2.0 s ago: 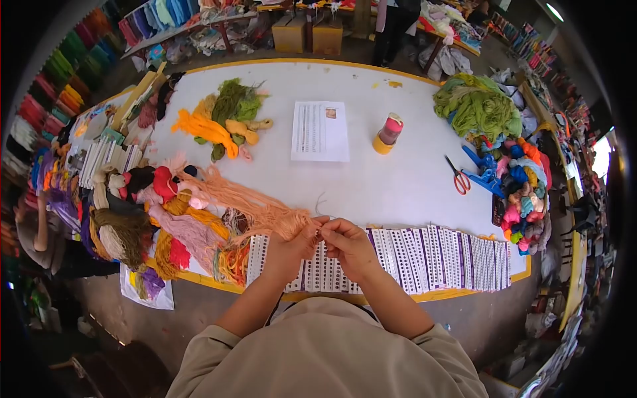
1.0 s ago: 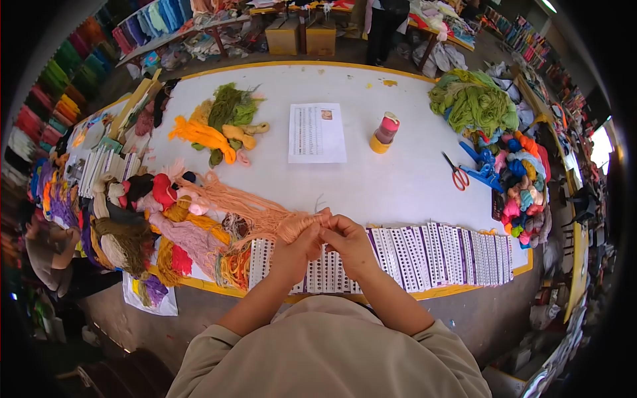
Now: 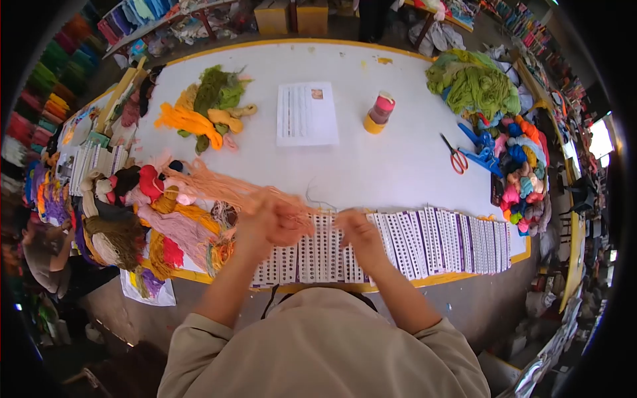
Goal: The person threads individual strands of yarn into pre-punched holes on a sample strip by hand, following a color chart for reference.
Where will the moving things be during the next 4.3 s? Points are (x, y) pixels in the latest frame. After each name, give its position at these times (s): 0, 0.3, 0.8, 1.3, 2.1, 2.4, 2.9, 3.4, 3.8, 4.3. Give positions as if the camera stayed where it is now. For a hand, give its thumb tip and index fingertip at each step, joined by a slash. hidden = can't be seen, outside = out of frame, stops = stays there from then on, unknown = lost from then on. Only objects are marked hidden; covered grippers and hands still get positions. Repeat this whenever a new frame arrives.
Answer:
peach yarn bundle: (249, 197) (249, 212) (274, 196) (286, 194) (281, 202) (274, 186) (272, 178) (251, 205) (237, 218) (233, 224)
peach yarn strand: (324, 215) (385, 229) (407, 220) (403, 221) (395, 224) (312, 204) (315, 194) hidden hidden hidden
left hand: (273, 196)/(285, 204) (190, 205)/(189, 210) (321, 207)/(321, 212) (335, 210)/(334, 211) (330, 226)/(330, 224) (254, 185)/(258, 188) (287, 187)/(292, 179) (298, 222)/(311, 219) (291, 235)/(301, 238) (286, 247)/(299, 238)
right hand: (341, 224)/(337, 223) (451, 219)/(451, 222) (357, 208)/(357, 208) (340, 207)/(341, 208) (339, 214)/(336, 212) (338, 212)/(338, 215) (332, 207)/(335, 201) (315, 234)/(313, 233) (315, 239)/(313, 242) (300, 251)/(299, 248)

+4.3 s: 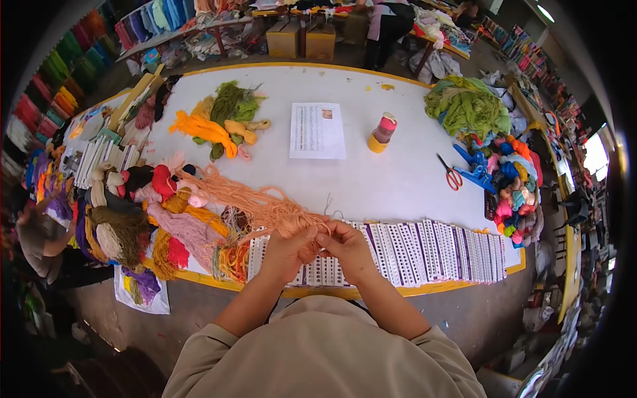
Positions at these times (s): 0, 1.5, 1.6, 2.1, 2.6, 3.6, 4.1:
peach yarn bundle: (263, 207) (252, 213) (253, 213) (290, 201) (292, 200) (289, 205) (289, 191)
peach yarn strand: hidden (396, 227) (415, 241) (404, 224) (403, 223) (392, 233) (331, 208)
left hand: (311, 227)/(321, 221) (183, 193)/(186, 192) (172, 196)/(176, 195) (341, 216)/(341, 220) (346, 220)/(345, 224) (329, 229)/(327, 235) (271, 183)/(271, 185)
right hand: (321, 234)/(320, 233) (460, 214)/(459, 217) (486, 225)/(484, 224) (355, 217)/(354, 216) (351, 218)/(351, 219) (348, 223)/(346, 226) (348, 224)/(348, 224)

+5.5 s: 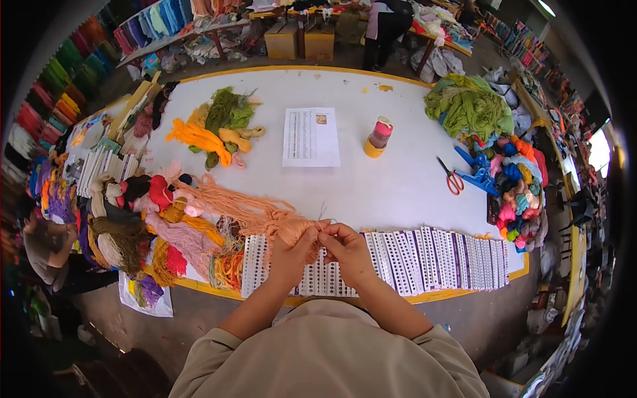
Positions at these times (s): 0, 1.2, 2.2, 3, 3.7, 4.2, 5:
peach yarn bundle: (261, 212) (277, 216) (242, 230) (284, 212) (293, 204) (287, 212) (297, 192)
peach yarn strand: hidden (358, 222) (435, 263) (404, 233) (399, 229) (394, 234) (339, 208)
left hand: (311, 230)/(322, 227) (270, 206)/(276, 212) (173, 218)/(178, 219) (343, 230)/(340, 236) (341, 223)/(343, 225) (336, 236)/(332, 240) (315, 203)/(322, 201)
right hand: (322, 236)/(322, 235) (396, 226)/(392, 226) (487, 236)/(485, 237) (351, 229)/(351, 229) (350, 229)/(348, 232) (350, 229)/(348, 232) (346, 221)/(346, 214)

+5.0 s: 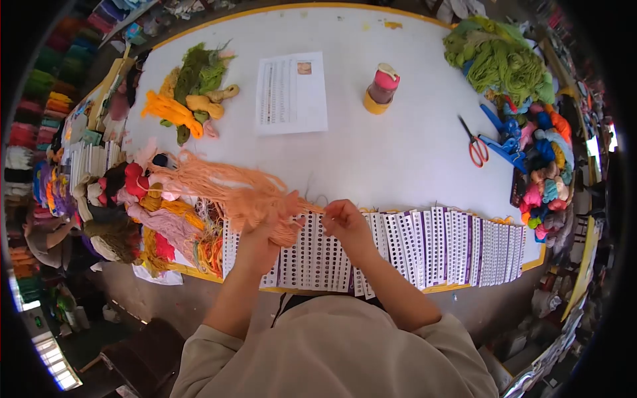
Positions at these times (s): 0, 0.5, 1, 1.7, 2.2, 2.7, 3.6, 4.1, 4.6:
peach yarn bundle: (247, 195) (218, 232) (204, 248) (205, 269) (243, 212) (246, 197) (271, 195) (271, 198) (252, 190)
peach yarn strand: hidden hidden hidden hidden (400, 230) (442, 241) (427, 212) (420, 216) (319, 204)
left hand: (271, 211)/(284, 202) (269, 256)/(292, 242) (261, 276)/(283, 265) (270, 298)/(291, 292) (189, 203)/(189, 203) (270, 202)/(280, 204) (341, 215)/(339, 220) (349, 225)/(348, 226) (213, 176)/(217, 183)
right hand: (324, 221)/(325, 210) (296, 264)/(296, 260) (280, 284)/(280, 282) (295, 300)/(293, 297) (478, 231)/(474, 236) (451, 217)/(448, 215) (348, 213)/(349, 214) stops

